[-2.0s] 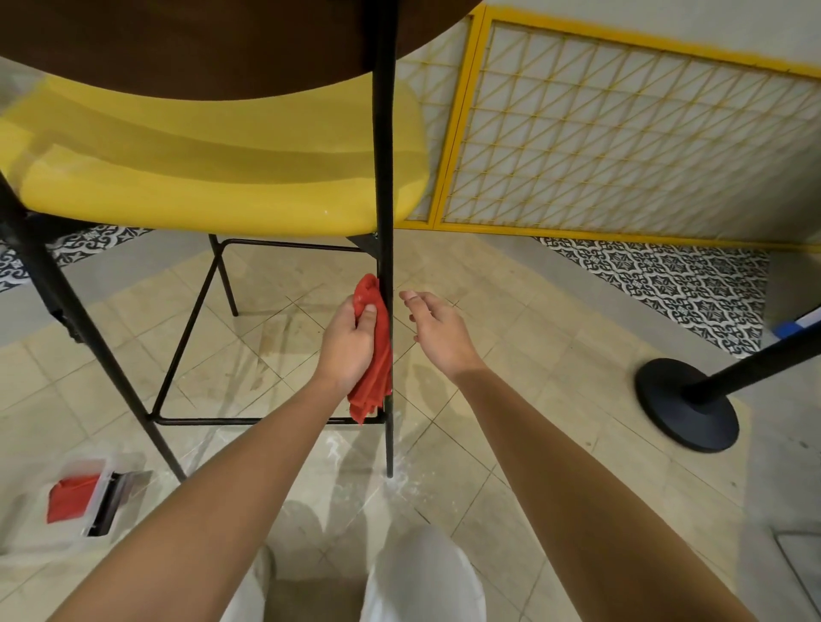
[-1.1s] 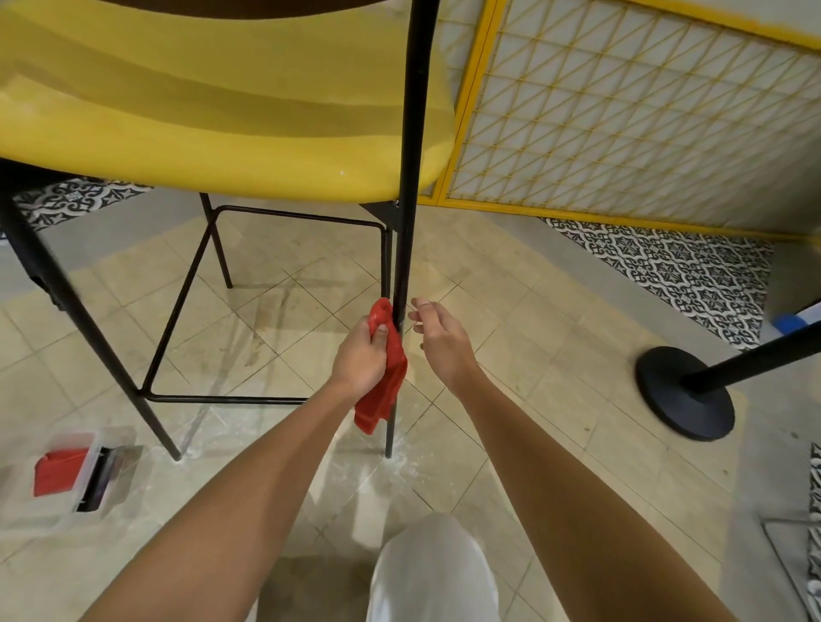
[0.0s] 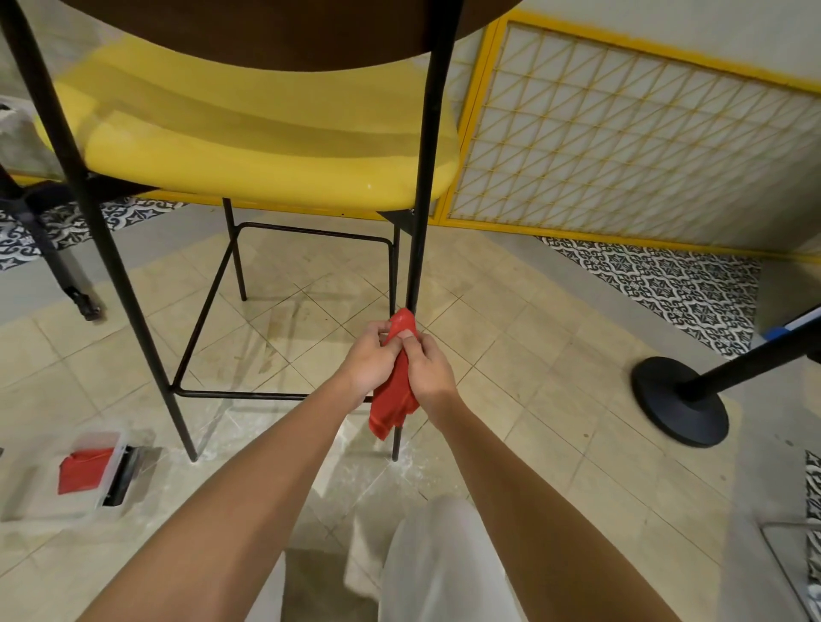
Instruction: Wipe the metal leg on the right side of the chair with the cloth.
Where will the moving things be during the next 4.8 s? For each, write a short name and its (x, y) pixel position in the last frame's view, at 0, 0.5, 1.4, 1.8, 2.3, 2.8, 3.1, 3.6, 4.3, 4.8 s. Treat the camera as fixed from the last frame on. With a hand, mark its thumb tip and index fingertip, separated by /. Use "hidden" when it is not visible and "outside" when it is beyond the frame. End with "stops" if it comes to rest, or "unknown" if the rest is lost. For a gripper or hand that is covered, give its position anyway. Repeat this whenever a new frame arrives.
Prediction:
red cloth: (396, 377) (429, 333) (430, 347) (418, 353) (427, 356) (422, 377) (418, 369) (416, 398) (417, 399) (420, 416)
left hand: (402, 328)/(398, 324) (409, 293)/(414, 287) (398, 286)/(402, 279) (389, 295)/(391, 290) (395, 306)/(399, 302) (394, 314)/(398, 310) (386, 317)/(389, 315) (390, 339)/(394, 333) (396, 348)/(400, 344) (412, 372)/(398, 370)
right hand: (407, 329)/(403, 329) (446, 291)/(446, 281) (425, 300)/(424, 284) (418, 309)/(424, 293) (422, 315)/(417, 306) (415, 337)/(412, 336) (417, 330)/(417, 316) (411, 362)/(407, 350) (412, 362)/(406, 350) (416, 386)/(425, 363)

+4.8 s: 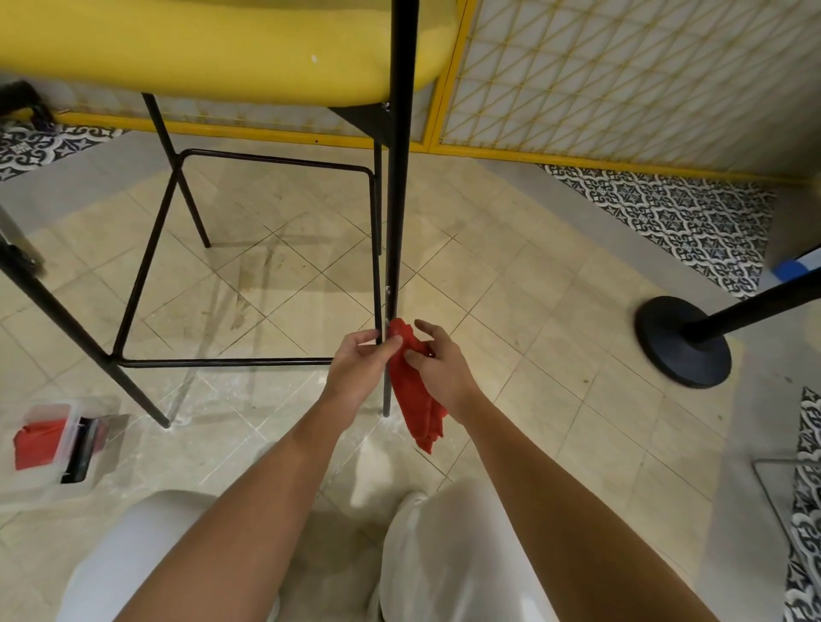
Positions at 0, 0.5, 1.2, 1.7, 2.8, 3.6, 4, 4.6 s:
red cloth: (412, 385) (362, 345) (393, 339) (387, 366) (374, 377) (379, 352) (379, 354) (390, 401)
left hand: (400, 332)/(383, 330) (343, 296)/(334, 290) (390, 307)/(381, 286) (383, 335)/(393, 322) (372, 343)/(381, 348) (381, 343)/(381, 337) (385, 343)/(382, 338) (392, 372)/(391, 351)
right hand: (405, 349)/(416, 319) (409, 321)/(400, 303) (423, 320)/(412, 303) (422, 332)/(415, 315) (432, 317)/(396, 329) (432, 325)/(400, 335) (426, 327)/(396, 337) (394, 366)/(402, 355)

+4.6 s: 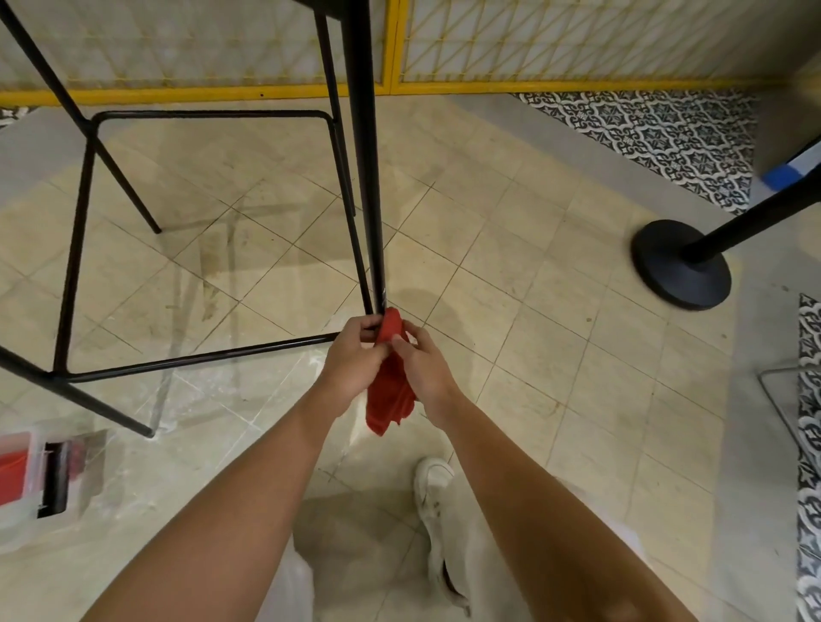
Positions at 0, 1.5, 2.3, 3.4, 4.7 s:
red cloth: (390, 375) (388, 349) (382, 358) (389, 375) (390, 377)
left hand: (388, 342)/(383, 319) (363, 333)/(367, 321) (363, 349)/(367, 350) (367, 341)/(377, 337) (374, 361)/(383, 356)
right hand: (390, 335)/(397, 322) (382, 323)/(387, 297) (381, 335)/(393, 318) (389, 354)/(393, 334) (391, 368)/(390, 349)

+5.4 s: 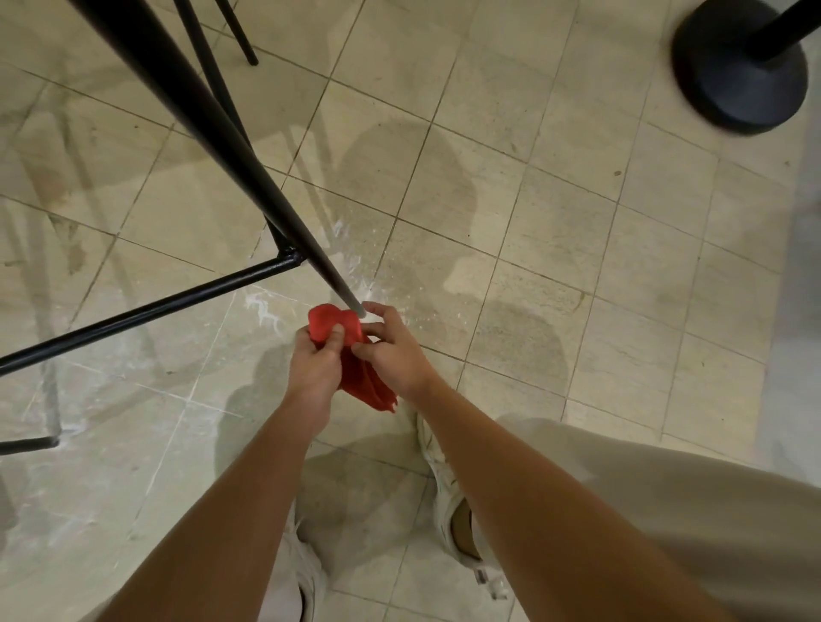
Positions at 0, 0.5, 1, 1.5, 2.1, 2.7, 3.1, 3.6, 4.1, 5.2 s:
red cloth: (353, 359) (342, 324) (343, 322) (361, 329) (367, 356) (370, 338) (359, 328) (353, 328) (346, 355) (133, 343)
left hand: (340, 322)/(333, 323) (306, 271)/(321, 266) (311, 280)/(323, 274) (343, 305)/(342, 303) (357, 325)/(350, 324) (322, 311)/(328, 300) (317, 298)/(321, 287) (320, 305)/(327, 292) (330, 293)/(324, 291) (68, 323)/(69, 323)
right hand: (351, 348)/(358, 307) (385, 276)/(371, 289) (388, 264)/(360, 274) (403, 274)/(377, 286) (369, 314)/(366, 309) (376, 303)/(379, 293) (362, 295)/(345, 280) (360, 294)/(350, 279) (339, 313)/(336, 295) (256, 306)/(238, 291)

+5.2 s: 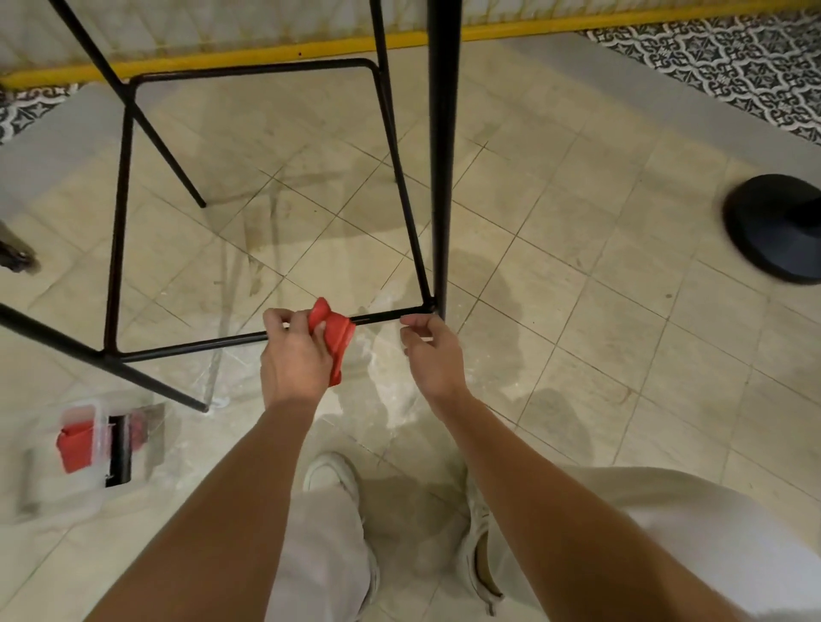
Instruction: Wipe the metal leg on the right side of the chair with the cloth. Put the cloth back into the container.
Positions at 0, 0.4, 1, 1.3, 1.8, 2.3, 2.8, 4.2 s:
red cloth: (333, 337) (349, 337) (242, 356) (134, 407) outside outside outside (77, 434)
left hand: (314, 318)/(304, 320) (340, 322)/(340, 325) (227, 338)/(231, 327) (119, 360)/(134, 355) outside outside outside (76, 446)/(68, 427)
right hand: (406, 330)/(399, 320) (357, 319)/(346, 297) (272, 332)/(274, 309) (108, 362)/(139, 328) outside outside outside/(7, 434) (73, 455)/(79, 447)

